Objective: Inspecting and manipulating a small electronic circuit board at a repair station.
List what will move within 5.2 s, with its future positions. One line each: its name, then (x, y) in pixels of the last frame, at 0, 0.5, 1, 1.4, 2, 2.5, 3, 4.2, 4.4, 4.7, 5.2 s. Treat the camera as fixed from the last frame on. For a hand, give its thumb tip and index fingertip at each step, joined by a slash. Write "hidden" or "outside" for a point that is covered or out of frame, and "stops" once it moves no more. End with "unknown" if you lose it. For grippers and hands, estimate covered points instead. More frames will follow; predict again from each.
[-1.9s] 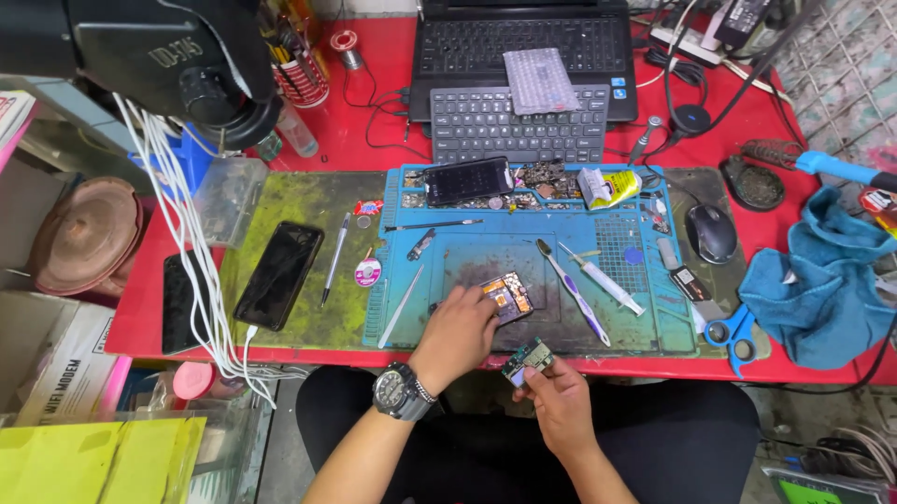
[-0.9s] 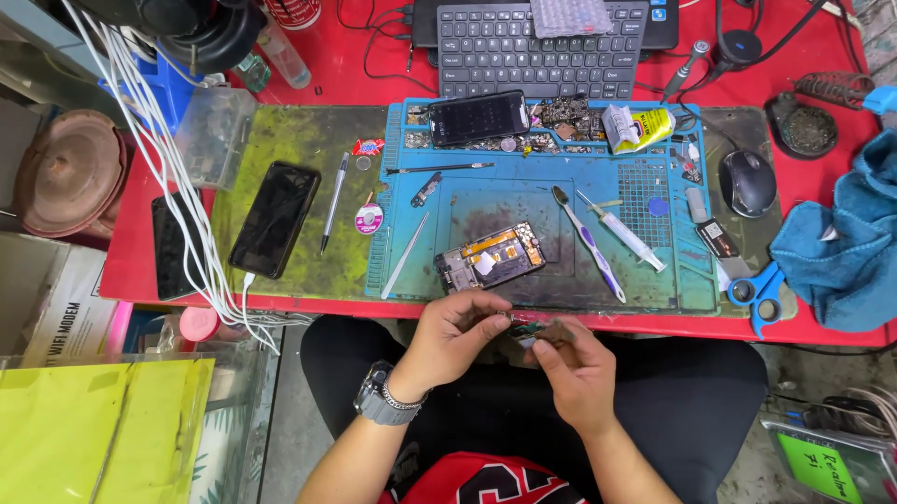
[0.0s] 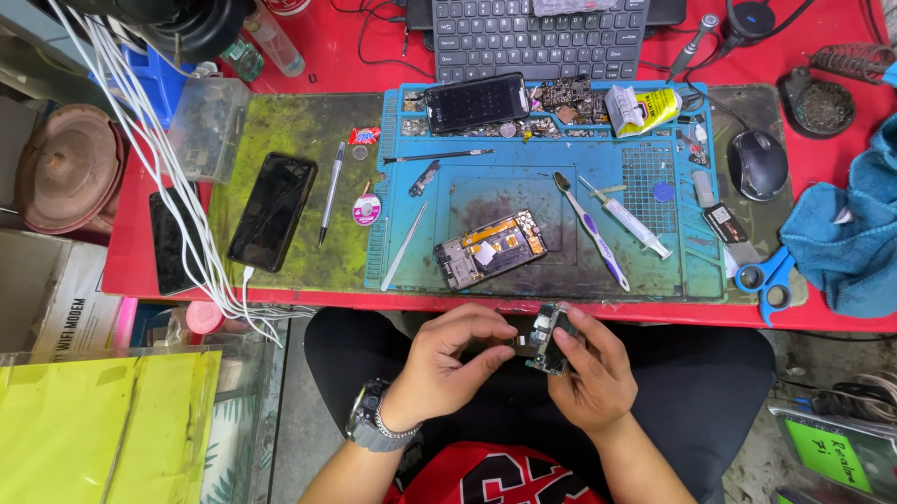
small green circuit board: (545, 337) (556, 329) (562, 327) (546, 346) (534, 353) (533, 354) (535, 359) (531, 365) (532, 362) (538, 355) (546, 357)
left hand: (510, 350)/(514, 331) (525, 347)/(519, 334) (529, 342)/(526, 330) (526, 349)/(527, 343) (523, 353)/(524, 345) (526, 351)/(530, 349) (533, 355)/(535, 355) (533, 367)/(534, 368) (534, 366)/(535, 355) stops
right hand: (557, 354)/(560, 332) (554, 350)/(574, 328) (560, 364)/(603, 305) (536, 354)/(532, 333) (538, 357)/(535, 342) (537, 355)/(533, 356) (539, 359)/(537, 359) (538, 372)/(535, 369) (540, 364)/(537, 361) (544, 358)/(542, 354) (545, 367)/(544, 349)

